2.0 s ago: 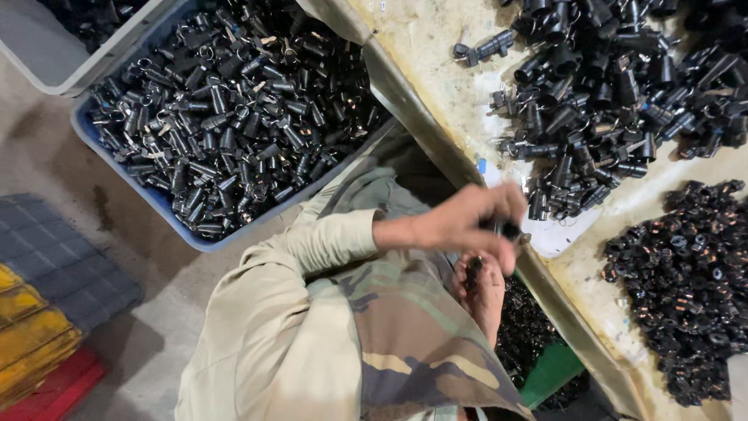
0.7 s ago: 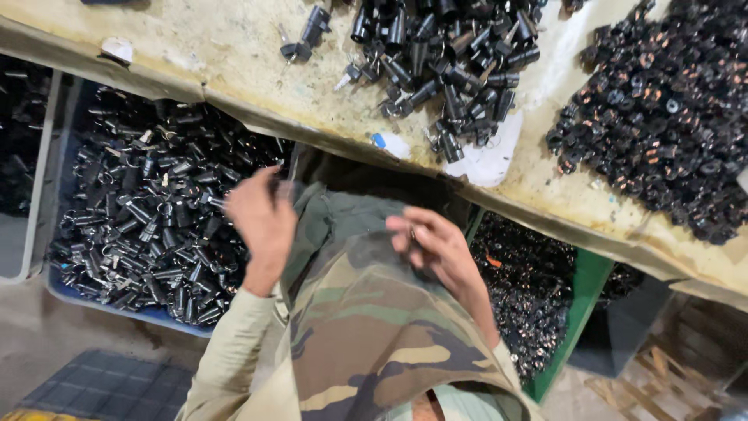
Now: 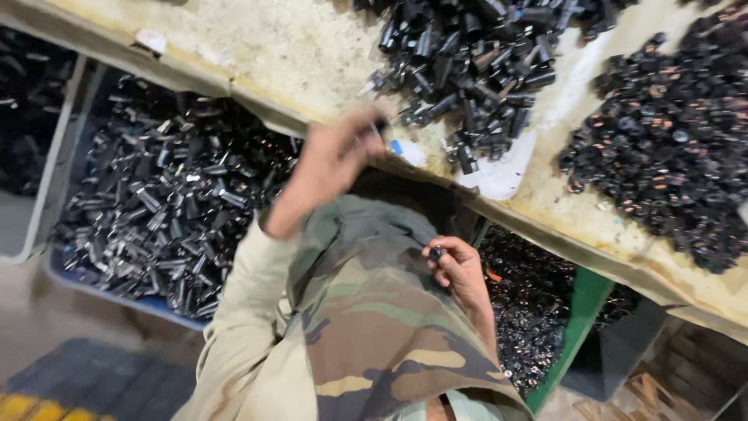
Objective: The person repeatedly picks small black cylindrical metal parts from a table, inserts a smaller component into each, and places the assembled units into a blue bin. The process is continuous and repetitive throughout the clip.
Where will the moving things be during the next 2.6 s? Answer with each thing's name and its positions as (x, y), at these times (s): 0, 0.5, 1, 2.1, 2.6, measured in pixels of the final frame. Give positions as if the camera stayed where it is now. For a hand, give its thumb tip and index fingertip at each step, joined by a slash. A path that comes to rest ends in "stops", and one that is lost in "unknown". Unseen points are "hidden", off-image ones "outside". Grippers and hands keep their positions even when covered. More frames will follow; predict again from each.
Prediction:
black lock cylinder with keys: (374, 126) (411, 234) (328, 185) hidden hidden
black lock cylinder with keys: hidden hidden hidden (416, 228) (411, 252)
handful of small black inserts: (436, 254) (438, 234) (414, 233) (440, 233) (438, 262)
left hand: (376, 144)/(384, 115) (407, 248)/(421, 199) (335, 191)/(336, 172) (413, 242)/(436, 201) (407, 266)/(439, 230)
right hand: (439, 248)/(434, 238) (424, 232)/(427, 224) (427, 240)/(418, 225) (427, 238)/(440, 229) (422, 260)/(424, 255)

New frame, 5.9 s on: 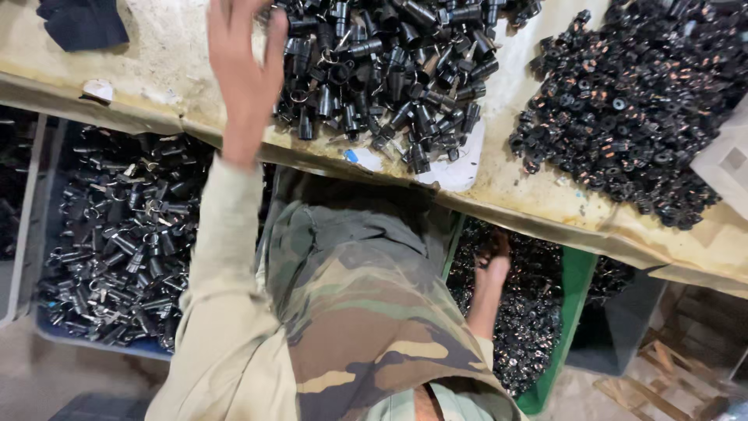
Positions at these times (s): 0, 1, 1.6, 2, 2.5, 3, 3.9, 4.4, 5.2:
black lock cylinder with keys: hidden (285, 70) (387, 230) (381, 246) hidden hidden hidden hidden hidden
black lock cylinder with keys: hidden (262, 93) (262, 93) (262, 93) (262, 93) (235, 66) (387, 242) hidden hidden
handful of small black inserts: (489, 248) (414, 234) (418, 232) (416, 246) (392, 236) (412, 246) (422, 244) (411, 239) (405, 253)
left hand: (289, 7)/outside (305, 75)/(282, 50) (386, 247)/(398, 203) (384, 259)/(393, 219) (264, 169)/(250, 162) (256, 77)/(232, 59) (385, 258)/(396, 218) (269, 189)/(263, 181) (377, 213)/(394, 188)
right hand: (509, 218)/(499, 216) (411, 237)/(404, 227) (399, 231)/(404, 226) (395, 247)/(396, 242) (402, 230)/(383, 227) (408, 248)/(402, 237) (399, 247)/(402, 240) (412, 235)/(397, 224) (402, 256)/(404, 248)

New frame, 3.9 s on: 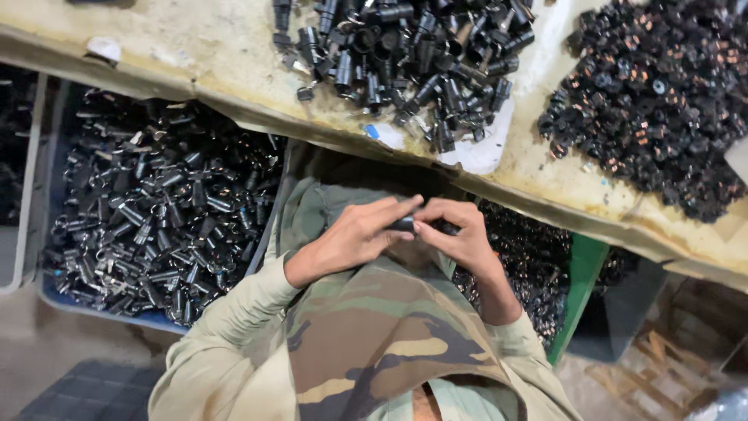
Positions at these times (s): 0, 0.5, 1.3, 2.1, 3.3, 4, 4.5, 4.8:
black lock cylinder with keys: hidden hidden (396, 177) (395, 225) hidden hidden hidden hidden
black lock cylinder with keys: (311, 47) (311, 47) (311, 47) (311, 47) (369, 138) (397, 214) hidden hidden
handful of small black inserts: (439, 226) (427, 221) (419, 234) (426, 229) (412, 242) (431, 224) (416, 240) (407, 212)
left hand: (402, 239)/(416, 198) (284, 163)/(279, 154) (400, 192)/(417, 166) (398, 241)/(408, 201) (358, 149)/(372, 114) (393, 232)/(408, 194) (267, 152)/(252, 134) (283, 29)/outside
right hand: (416, 228)/(419, 221) (428, 216)/(412, 204) (416, 238)/(418, 229) (403, 225)/(403, 218) (403, 248)/(405, 240) (412, 222)/(411, 214) (419, 226)/(404, 215) (417, 214)/(400, 196)

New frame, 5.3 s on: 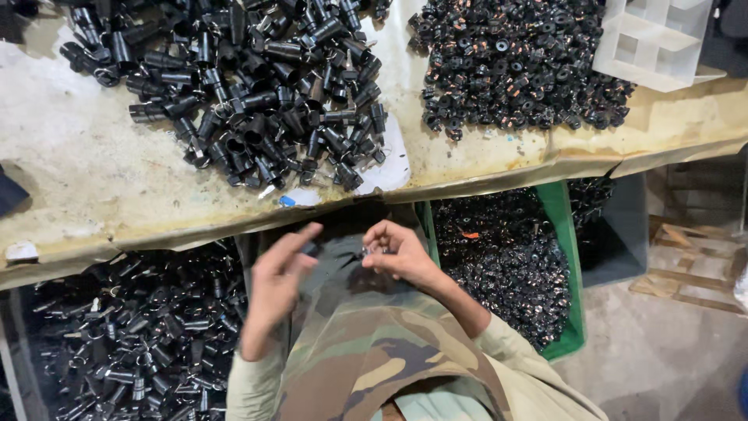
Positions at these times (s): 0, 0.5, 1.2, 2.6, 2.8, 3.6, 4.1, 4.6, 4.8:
black lock cylinder with keys: (306, 249) (339, 259) hidden hidden hidden hidden hidden hidden hidden
handful of small black inserts: hidden hidden hidden hidden hidden hidden (454, 242) (465, 240) (475, 234)
left hand: (313, 258)/(310, 225) (347, 273)/(338, 230) (250, 232)/(232, 219) (351, 272)/(346, 228) (356, 279)/(355, 240) (286, 242)/(278, 229) (299, 217)/(296, 206) (314, 169)/(319, 139) (327, 154)/(332, 128)
right hand: (366, 263)/(368, 246) (354, 254)/(355, 247) (369, 258)/(361, 254) (363, 252)/(361, 244) (364, 264)/(358, 259) (425, 254)/(445, 252) (447, 225)/(444, 221) (480, 211)/(471, 202) (495, 212)/(483, 199)

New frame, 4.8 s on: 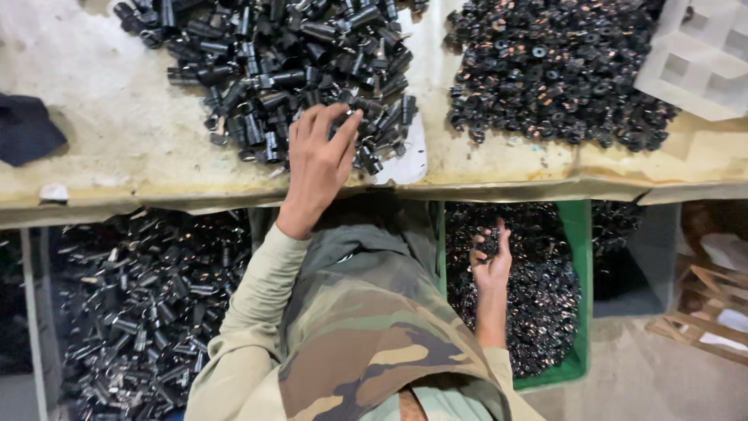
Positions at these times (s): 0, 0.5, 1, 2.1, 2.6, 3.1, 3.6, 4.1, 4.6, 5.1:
black lock cylinder with keys: hidden hidden hidden (383, 206) (329, 195) (366, 239) (372, 248) hidden hidden hidden
black lock cylinder with keys: hidden hidden hidden hidden hidden (272, 146) (272, 146) (272, 146) (267, 143) (334, 233)
handful of small black inserts: (489, 243) (459, 237) (430, 235) (395, 254) (405, 232) (406, 235) (402, 240) (394, 236) (405, 240) (393, 249)
left hand: (349, 141)/(357, 114) (369, 124)/(378, 102) (383, 102)/(385, 74) (364, 198)/(383, 191) (339, 202)/(338, 179) (361, 253)/(373, 208) (369, 258)/(370, 222) (237, 208)/(217, 202) (277, 162)/(260, 130) (353, 250)/(343, 212)
right hand: (512, 224)/(502, 210) (475, 220)/(463, 210) (440, 219)/(425, 212) (397, 262)/(391, 251) (390, 232)/(395, 231) (383, 243)/(382, 231) (386, 246)/(389, 244) (383, 233)/(376, 224) (406, 226)/(392, 226) (376, 253)/(379, 249)

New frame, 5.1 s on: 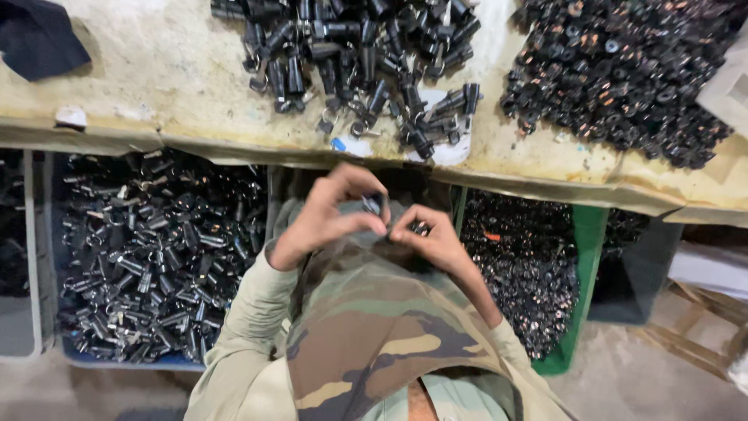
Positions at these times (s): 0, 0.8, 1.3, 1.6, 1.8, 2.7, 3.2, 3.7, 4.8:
black lock cylinder with keys: (372, 206) (387, 237) hidden hidden hidden hidden hidden hidden hidden
black lock cylinder with keys: (276, 78) (276, 78) (276, 78) (279, 70) (282, 62) (395, 210) (384, 218) (381, 233) hidden
black lock cylinder with keys: (294, 76) (294, 76) (294, 76) (294, 76) (294, 76) (294, 76) (294, 76) (294, 76) (349, 207)
handful of small black inserts: (414, 229) (426, 230) (414, 244) (421, 234) (441, 241) (427, 210) (422, 218) (421, 227) (414, 225)
left hand: (387, 226)/(381, 185) (395, 251)/(399, 208) (302, 134)/(287, 128) (311, 83)/(281, 66) (300, 71)/(278, 52) (392, 227)/(400, 180) (386, 234)/(392, 191) (393, 245)/(394, 211) (374, 214)/(372, 178)
right hand: (396, 231)/(399, 227) (403, 231)/(404, 228) (411, 223)/(399, 232) (420, 234)/(415, 227) (429, 229)/(430, 224) (405, 213)/(416, 206) (406, 217)/(405, 209) (399, 225)/(400, 221) (419, 226)/(414, 215)

